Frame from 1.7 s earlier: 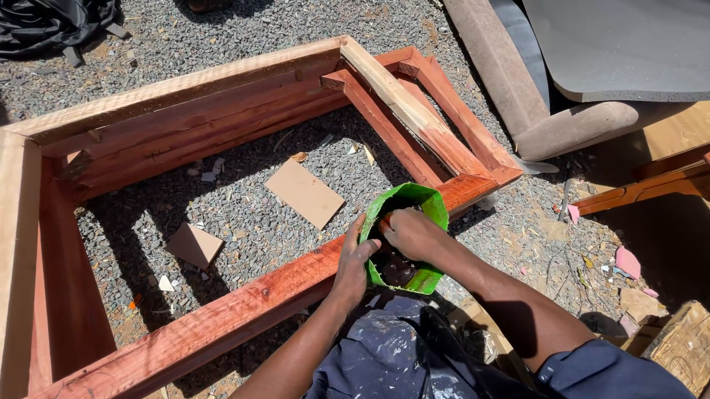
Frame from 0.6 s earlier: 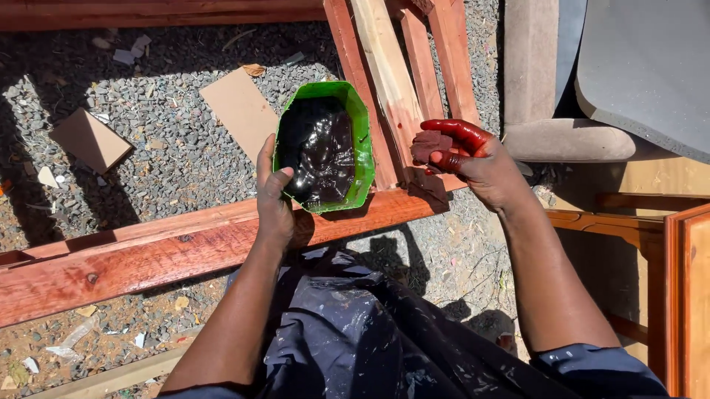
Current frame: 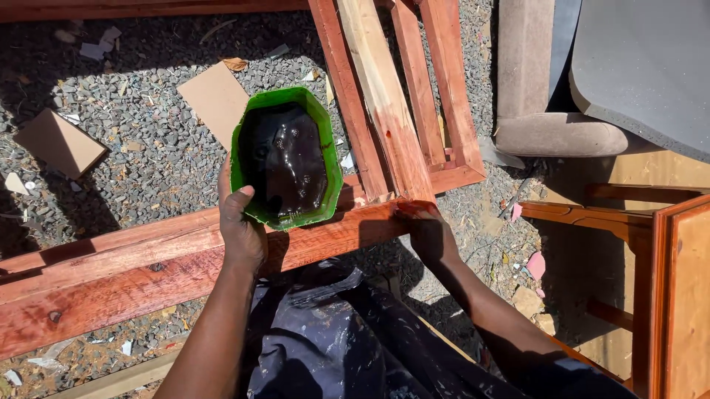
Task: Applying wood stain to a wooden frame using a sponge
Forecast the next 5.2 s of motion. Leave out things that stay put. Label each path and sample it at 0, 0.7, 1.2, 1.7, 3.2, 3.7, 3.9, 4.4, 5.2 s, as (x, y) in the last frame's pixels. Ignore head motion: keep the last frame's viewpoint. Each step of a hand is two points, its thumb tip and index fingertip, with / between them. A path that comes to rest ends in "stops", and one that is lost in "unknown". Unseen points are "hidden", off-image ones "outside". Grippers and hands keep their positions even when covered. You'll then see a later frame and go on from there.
green plastic stain container: (285, 158) (246, 158) (186, 151) (175, 145) (149, 140) (162, 141) (187, 150) (205, 166) (259, 179)
small stain-soaked sponge: (408, 209) (393, 191) (394, 197) (395, 203) hidden hidden hidden (355, 157) (274, 169)
left hand: (250, 191)/(232, 152) (199, 183)/(185, 144) (140, 176)/(131, 136) (128, 171)/(116, 131) (108, 171)/(103, 136) (122, 171)/(115, 137) (148, 180)/(143, 144) (169, 191)/(150, 149) (238, 199)/(202, 164)
right hand: (406, 222)/(398, 210) (399, 201)/(389, 194) (390, 200)/(399, 204) (405, 208)/(410, 211) (253, 233)/(246, 235) (424, 200)/(429, 210) (406, 159)/(404, 161) (349, 157)/(358, 160) (273, 190)/(267, 176)

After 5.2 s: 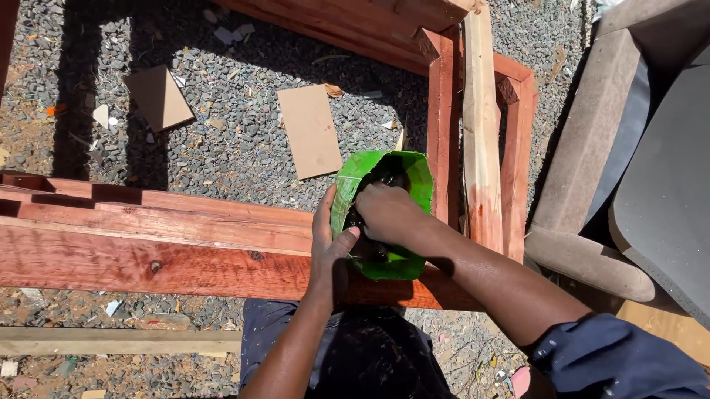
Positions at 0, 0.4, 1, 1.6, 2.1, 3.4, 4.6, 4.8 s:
green plastic stain container: (382, 215) (367, 203) (262, 183) (271, 172) (295, 161) (270, 128) (186, 107) (174, 107)
small stain-soaked sponge: (395, 211) (358, 202) hidden hidden (302, 160) (258, 240) (221, 234) (321, 255)
left hand: (361, 226)/(332, 181) (340, 209)/(323, 165) (222, 181)/(235, 134) (235, 168)/(248, 131) (269, 155)/(275, 128) (236, 132)/(237, 98) (129, 119)/(136, 83) (117, 119)/(125, 83)
right hand: (368, 224)/(367, 209) (350, 203)/(345, 186) (275, 182)/(283, 191) (281, 187)/(296, 197) (285, 158)/(293, 160) (265, 241)/(266, 238) (205, 239)/(206, 249) (337, 258)/(331, 266)

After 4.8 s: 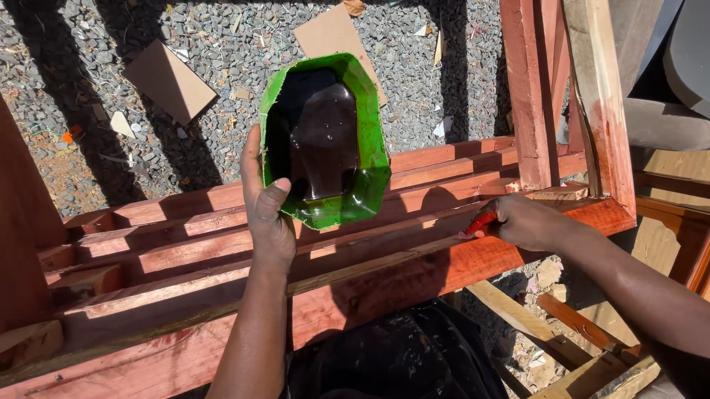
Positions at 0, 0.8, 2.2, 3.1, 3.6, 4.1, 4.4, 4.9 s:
green plastic stain container: (324, 141) (280, 138) (412, 312) outside outside outside outside outside
small stain-soaked sponge: (475, 232) (369, 254) (507, 384) hidden hidden hidden hidden hidden
left hand: (283, 183)/(249, 127) (242, 191)/(200, 126) (367, 361)/(317, 267) outside outside outside outside outside
right hand: (499, 232)/(490, 240) (361, 257)/(357, 254) (525, 390)/(499, 344) (427, 361)/(408, 332) outside/(315, 388) outside outside outside

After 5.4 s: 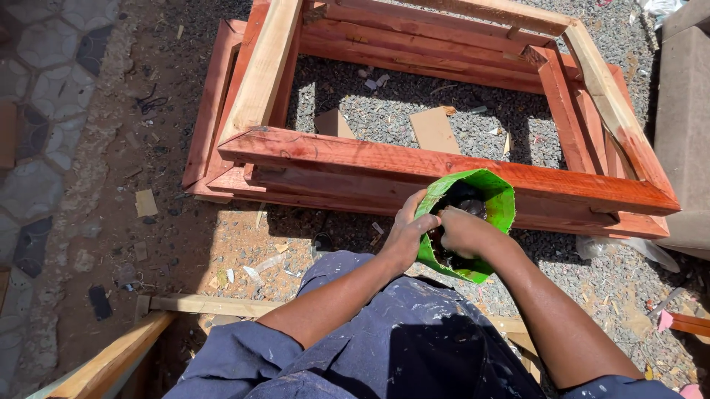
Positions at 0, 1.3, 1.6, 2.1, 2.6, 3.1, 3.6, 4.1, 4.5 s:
green plastic stain container: (465, 225) (429, 247) (430, 240) (431, 218) (394, 154) (337, 85) (319, 74) (320, 63) (305, 40)
small stain-soaked sponge: hidden hidden hidden hidden (384, 159) (338, 95) (326, 78) (370, 44) (369, 123)
left hand: (440, 218)/(427, 190) (402, 246)/(391, 213) (404, 241)/(391, 210) (408, 215)/(393, 189) (367, 151)/(359, 134) (309, 79)/(312, 72) (290, 65)/(297, 64) (291, 68)/(290, 60) (276, 50)/(272, 38)
right hand: (444, 238)/(443, 226) (408, 236)/(426, 242) (413, 223)/(425, 232) (425, 221)/(419, 205) (391, 171)/(383, 148) (337, 98)/(336, 85) (320, 74)/(324, 67) (374, 38)/(377, 32) (365, 123)/(361, 122)

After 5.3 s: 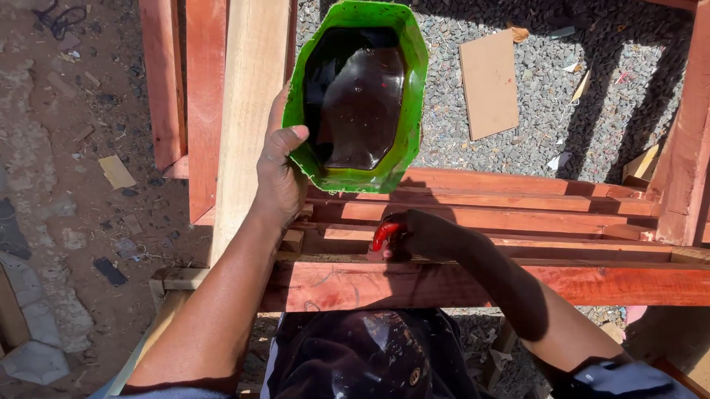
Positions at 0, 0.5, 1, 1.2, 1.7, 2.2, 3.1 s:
green plastic stain container: (356, 98) (368, 91) (359, 88) (356, 94) (368, 95) (375, 104) (346, 120)
small stain-soaked sponge: (383, 250) (312, 249) (295, 248) (339, 254) (297, 253) (488, 253) (456, 251)
left hand: (303, 133)/(302, 77) (314, 112)/(313, 57) (300, 113)/(299, 57) (299, 118)/(299, 63) (311, 118)/(311, 64) (320, 132)/(318, 80) (301, 153)/(300, 94)
right hand: (384, 246)/(376, 252) (312, 247)/(301, 245) (284, 251)/(289, 251) (357, 251)/(333, 246) (285, 257)/(283, 254) (485, 257)/(486, 256) (462, 252)/(457, 260)

